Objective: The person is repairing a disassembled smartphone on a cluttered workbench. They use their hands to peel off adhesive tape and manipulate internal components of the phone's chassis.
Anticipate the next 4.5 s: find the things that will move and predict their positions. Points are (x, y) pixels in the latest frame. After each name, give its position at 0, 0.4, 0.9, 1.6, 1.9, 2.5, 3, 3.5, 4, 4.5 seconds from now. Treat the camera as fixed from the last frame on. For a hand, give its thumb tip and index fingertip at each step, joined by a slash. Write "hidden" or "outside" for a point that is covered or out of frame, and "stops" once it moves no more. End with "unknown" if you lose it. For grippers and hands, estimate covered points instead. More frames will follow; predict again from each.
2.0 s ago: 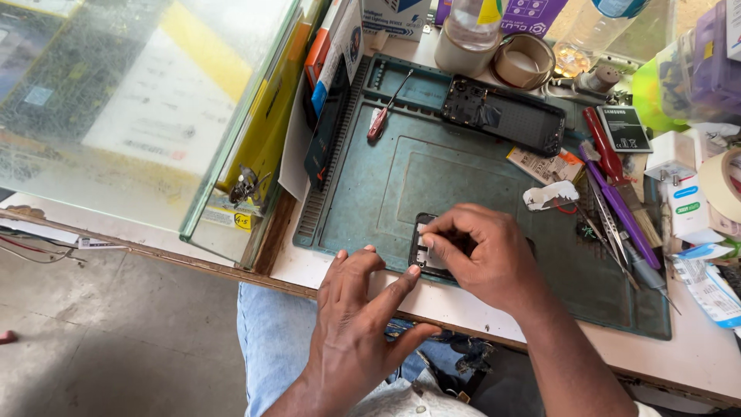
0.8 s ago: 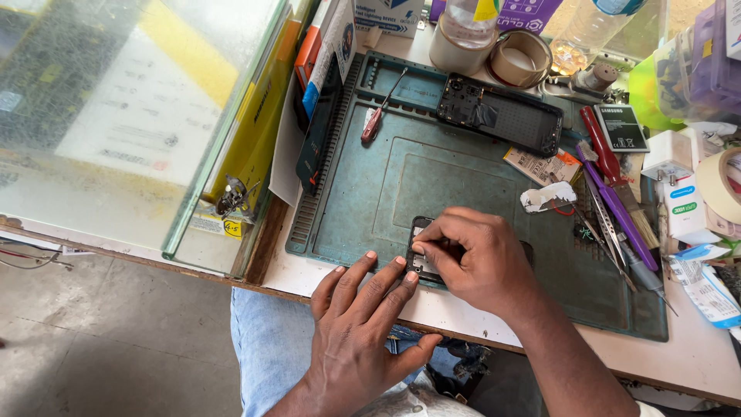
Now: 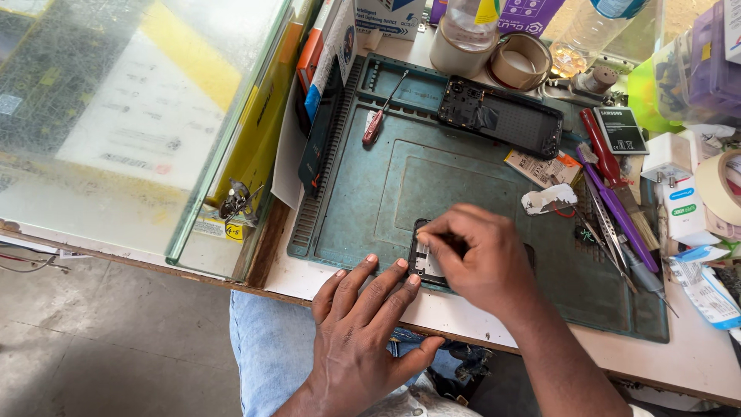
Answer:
right hand: (424, 237)/(428, 234) (424, 239)/(427, 236) (427, 232)/(429, 227) (425, 227)/(430, 226) (425, 234)/(426, 229) (423, 264)/(428, 257) (423, 276)/(422, 266) (418, 267)/(422, 260) (425, 252)/(430, 247) (415, 267)/(420, 260)

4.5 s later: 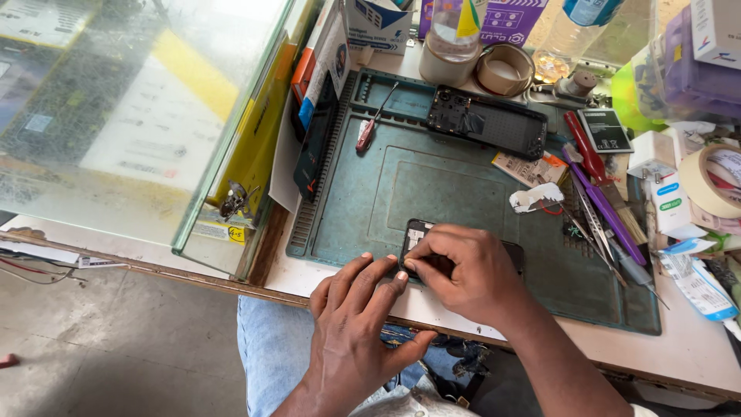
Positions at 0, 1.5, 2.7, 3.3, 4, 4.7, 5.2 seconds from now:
left hand: (429, 336)/(399, 278) (412, 231)/(387, 224) (416, 238)/(389, 229) (413, 236)/(389, 229) (415, 241)/(388, 233) (420, 235)/(389, 226) (422, 243)/(408, 219)
right hand: (410, 264)/(414, 258) (429, 264)/(424, 254) (442, 269)/(425, 264) (421, 267)/(416, 258) (418, 266)/(416, 255) (481, 255)/(474, 244) (460, 268)/(454, 258)

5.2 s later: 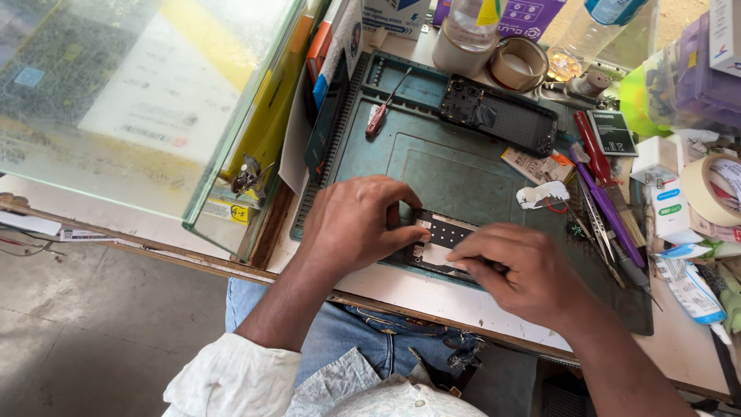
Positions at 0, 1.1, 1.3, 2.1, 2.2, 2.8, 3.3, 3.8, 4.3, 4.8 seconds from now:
left hand: (424, 237)/(410, 211) (421, 236)/(412, 212) (421, 238)/(411, 214) (449, 279)/(435, 202) (448, 286)/(433, 206) (444, 286)/(430, 209) (443, 286)/(431, 209) (445, 283)/(433, 209) (448, 284)/(433, 210) (442, 281)/(433, 210)
right hand: (461, 264)/(455, 254) (469, 267)/(447, 260) (500, 274)/(473, 269) (519, 290)/(512, 281) (518, 290)/(510, 281) (504, 286)/(503, 280) (512, 290)/(507, 281) (551, 294)/(523, 283) (564, 297)/(546, 296) (571, 287)/(541, 279)

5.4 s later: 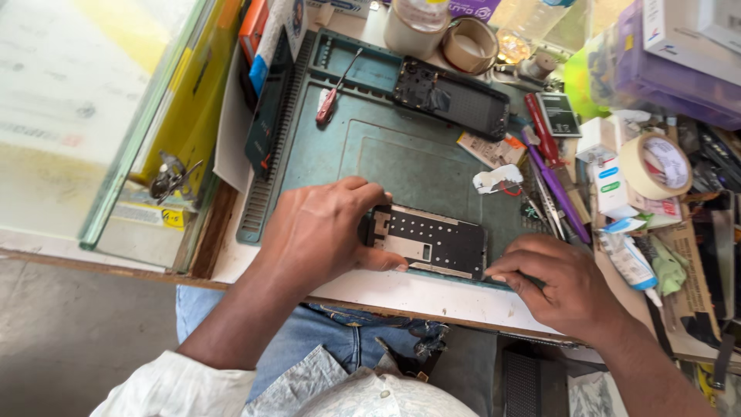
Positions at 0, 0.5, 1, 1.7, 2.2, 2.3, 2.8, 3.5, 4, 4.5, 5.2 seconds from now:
phone chassis (black and silver mid-frame): (427, 242) (432, 231) (432, 232) (438, 221) (435, 220) (434, 221) (433, 224) (459, 215) (433, 216) (430, 204) (427, 219)
small thin metal blade: (484, 275) (511, 245) (508, 246) (493, 235) (485, 236) (484, 235) (486, 238) (523, 226) (516, 229) stops
left hand: (398, 270)/(383, 201) (409, 265)/(384, 190) (408, 266)/(392, 194) (449, 258)/(436, 190) (449, 258)/(434, 187) (450, 259)/(433, 190) (448, 261)/(435, 192) (461, 242)/(441, 182) (465, 197)/(430, 200) (450, 181)/(440, 180) (444, 195)/(441, 189)
right hand: (504, 279)/(495, 272) (517, 254)/(520, 245) (514, 255)/(518, 246) (499, 241)/(505, 239) (486, 244)/(500, 249) (486, 243)/(498, 248) (489, 244)/(495, 253) (527, 237)/(526, 239) (521, 241)/(520, 244) stops

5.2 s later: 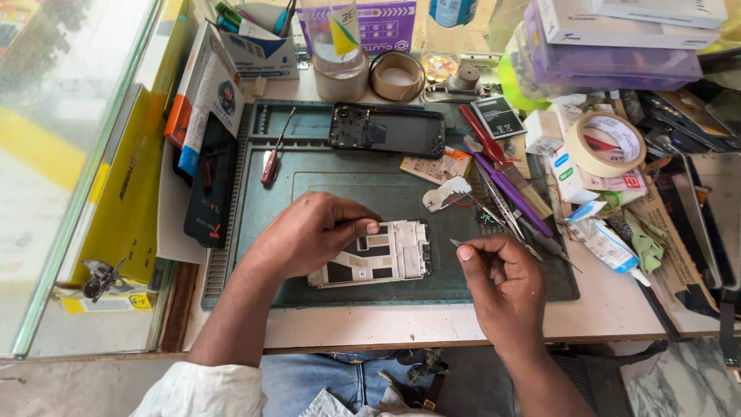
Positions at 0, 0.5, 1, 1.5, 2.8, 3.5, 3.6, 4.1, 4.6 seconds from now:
small thin metal blade: (455, 243) (441, 258) (439, 259) (440, 262) (455, 274) (453, 261) (453, 261) (457, 257) (467, 249)
left hand: (377, 228)/(379, 222) (376, 232)/(376, 226) (376, 239)/(377, 234) (372, 234)/(372, 233) (373, 307)/(388, 208) (373, 313)/(386, 208) (377, 313)/(388, 194) (378, 310)/(376, 168) (372, 312)/(383, 191)
right hand: (462, 252)/(464, 254) (456, 259)/(452, 252) (454, 266)/(452, 259) (455, 264)/(452, 258) (469, 276)/(467, 266) (467, 266)/(464, 258) (467, 265)/(465, 255) (471, 263)/(469, 254) (477, 257)/(475, 251)

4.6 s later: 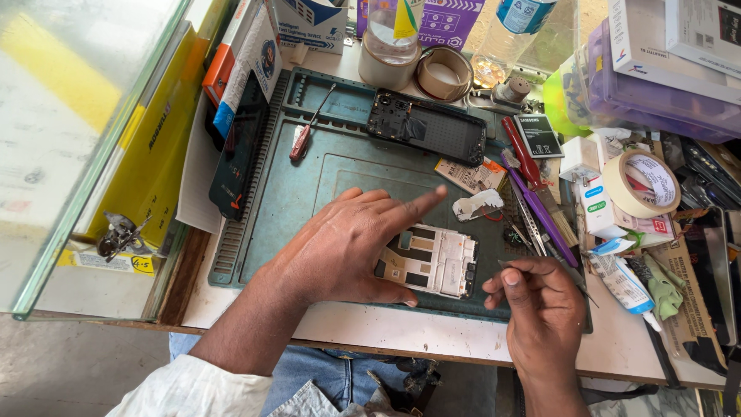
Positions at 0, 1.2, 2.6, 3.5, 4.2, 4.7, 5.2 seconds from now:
small thin metal blade: (502, 264) (481, 266) (467, 262) (477, 269) (488, 274) (492, 270) (502, 264)
left hand: (400, 314)/(432, 190) (399, 302)/(437, 218) (395, 306)/(434, 227) (397, 305)/(437, 225) (404, 305)/(437, 223) (407, 299)/(434, 215) (414, 301)/(437, 215)
right hand: (512, 275)/(510, 267) (491, 268)/(485, 258) (470, 268)/(475, 267) (487, 270)/(483, 267) (495, 277)/(492, 278) (497, 284)/(498, 288) (515, 281)/(505, 276)

